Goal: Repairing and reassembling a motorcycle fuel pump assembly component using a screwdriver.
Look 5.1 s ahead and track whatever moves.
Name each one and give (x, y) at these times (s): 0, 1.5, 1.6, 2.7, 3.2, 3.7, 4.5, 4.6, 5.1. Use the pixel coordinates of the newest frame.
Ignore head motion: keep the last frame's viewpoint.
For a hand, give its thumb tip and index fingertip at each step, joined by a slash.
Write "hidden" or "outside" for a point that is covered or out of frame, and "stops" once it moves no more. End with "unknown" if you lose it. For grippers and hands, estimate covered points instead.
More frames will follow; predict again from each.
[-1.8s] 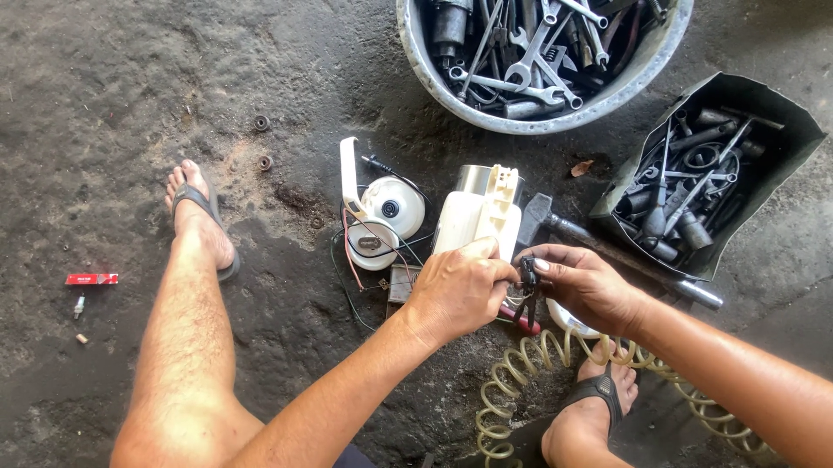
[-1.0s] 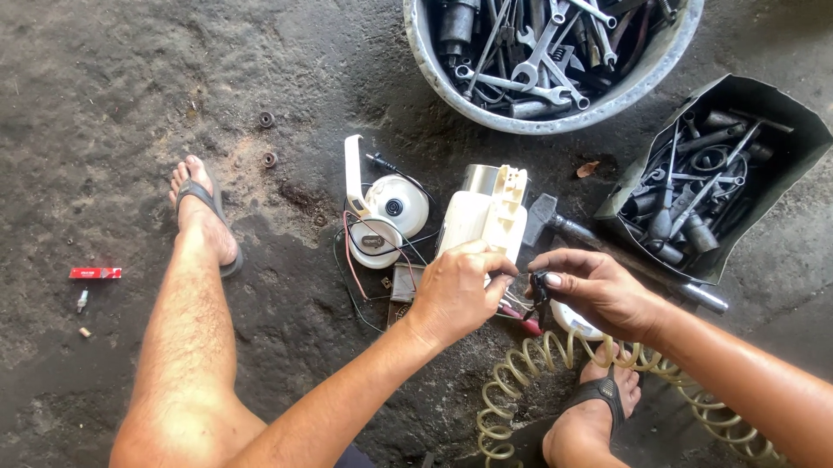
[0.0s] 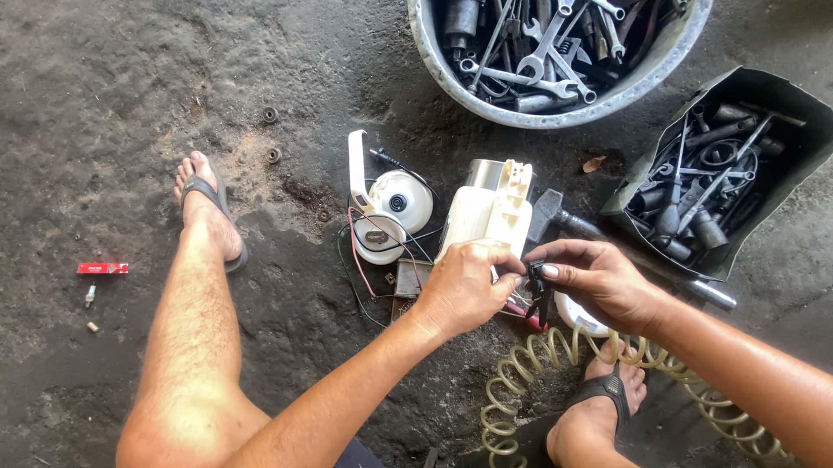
small black switch with white wires: (534, 270) (490, 269) (486, 262) (461, 251) (456, 254) (455, 281) (458, 308) (456, 314) (458, 327)
small dark metal pliers: (540, 300) hidden hidden (466, 289) (465, 288) (485, 313) (484, 330) (485, 329) (488, 335)
left hand: (518, 275)/(519, 269) (512, 292)/(489, 264) (492, 284)/(482, 258) (459, 268)/(457, 253) (453, 272)/(457, 252) (458, 296)/(460, 272) (470, 323)/(466, 303) (469, 329)/(465, 304) (465, 338)/(455, 317)
right hand: (549, 270)/(530, 259) (500, 251)/(503, 255) (504, 244)/(493, 244) (465, 291)/(470, 258) (464, 318)/(471, 250) (495, 336)/(507, 314) (500, 335)/(501, 339) stops

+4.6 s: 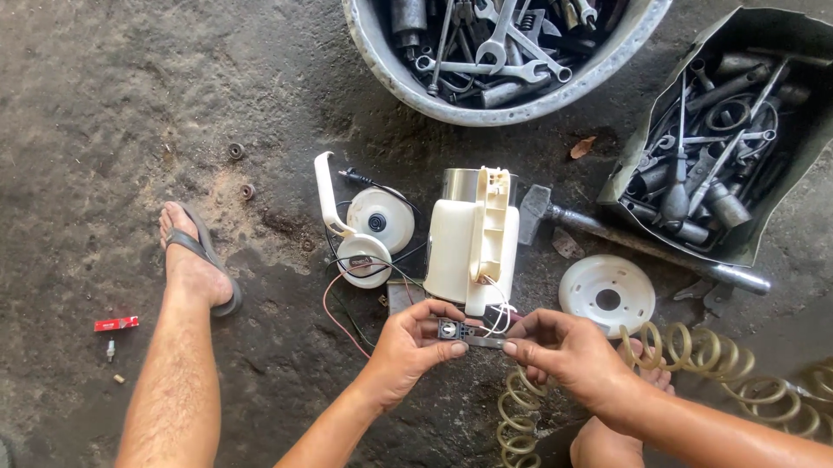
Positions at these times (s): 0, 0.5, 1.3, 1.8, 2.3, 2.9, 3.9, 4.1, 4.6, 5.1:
small black switch with white wires: (452, 330) (456, 344) (454, 347) (456, 345) (455, 350) (461, 334) (457, 341) (460, 338) (462, 339) (453, 334)
left hand: (465, 346)/(462, 317) (463, 355)/(452, 332) (461, 357)/(447, 336) (448, 333)/(457, 337) (447, 330)/(460, 342) (449, 336)/(461, 313) (467, 360)/(464, 335) (460, 354)/(464, 334) (457, 349)/(463, 330) (455, 352)/(459, 328)
right hand: (508, 349)/(509, 347) (507, 345)/(513, 348) (508, 350)/(507, 352) (511, 351)/(509, 345) (511, 358)/(509, 349) (518, 319)/(508, 340) (516, 318)/(515, 346) (513, 313)/(511, 341) (517, 312)/(511, 338) (509, 309)/(510, 339)

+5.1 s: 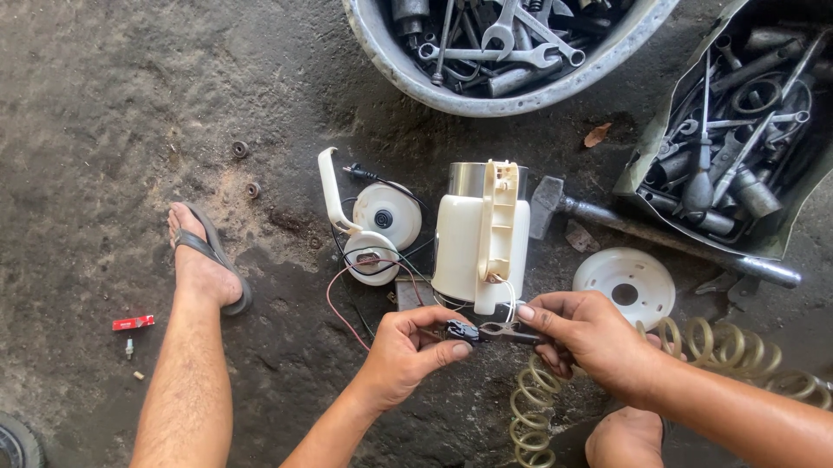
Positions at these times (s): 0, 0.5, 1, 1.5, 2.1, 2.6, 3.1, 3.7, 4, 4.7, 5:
small black switch with white wires: (462, 331) (460, 330) (449, 306) (455, 314) (472, 334) (471, 329) (497, 352) (524, 372) (530, 378) (536, 382) (531, 371)
small dark metal pliers: (508, 330) (504, 325) (496, 305) (498, 324) (511, 339) (514, 329) (535, 352) (540, 350) (538, 353) stops
left hand: (464, 350)/(469, 325) (454, 342)/(463, 323) (434, 307)/(450, 310) (448, 322)/(461, 303) (473, 350)/(471, 323) (460, 341)/(467, 325) (500, 373)/(500, 343) (521, 389)/(523, 361) (529, 397)/(529, 370) (529, 397)/(532, 372) (530, 386)/(524, 367)
right hand: (521, 306)/(523, 336) (526, 303)/(519, 323) (512, 324)/(507, 316) (507, 353)/(513, 321) (521, 363)/(514, 325) (527, 343)/(517, 329) (548, 370)/(519, 331) (553, 361)/(517, 321) (555, 355)/(515, 317) (552, 355)/(520, 322) (545, 378)/(513, 343)

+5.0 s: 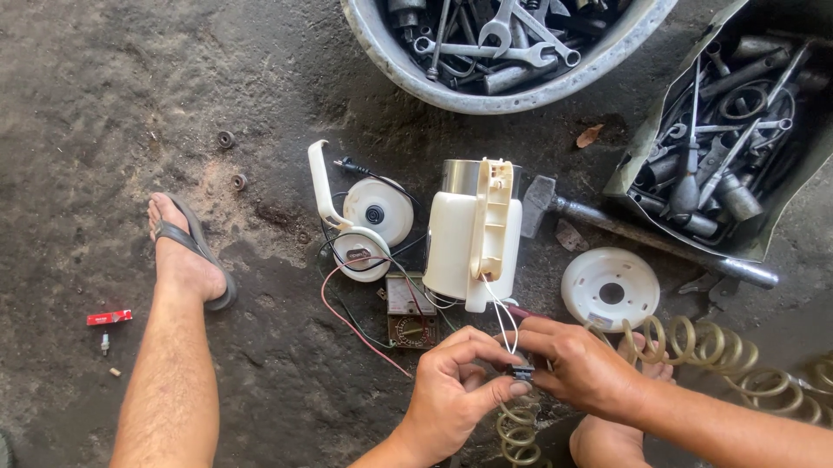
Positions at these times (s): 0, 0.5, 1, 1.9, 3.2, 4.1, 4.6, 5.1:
small black switch with white wires: (521, 373) (493, 342) (494, 330) (519, 395) (522, 401) stops
small dark metal pliers: (530, 360) (509, 367) (505, 358) (521, 358) stops
left hand: (520, 388)/(514, 369) (488, 347)/(486, 344) (473, 332)/(482, 325) (501, 391)/(512, 371) (503, 392)/(515, 378) (504, 410)/(513, 384) (509, 407)/(518, 387) (506, 411)/(521, 402)
right hand: (533, 380)/(502, 345) (514, 397)/(494, 355) (505, 388)/(516, 358) (529, 348)/(513, 314) stops

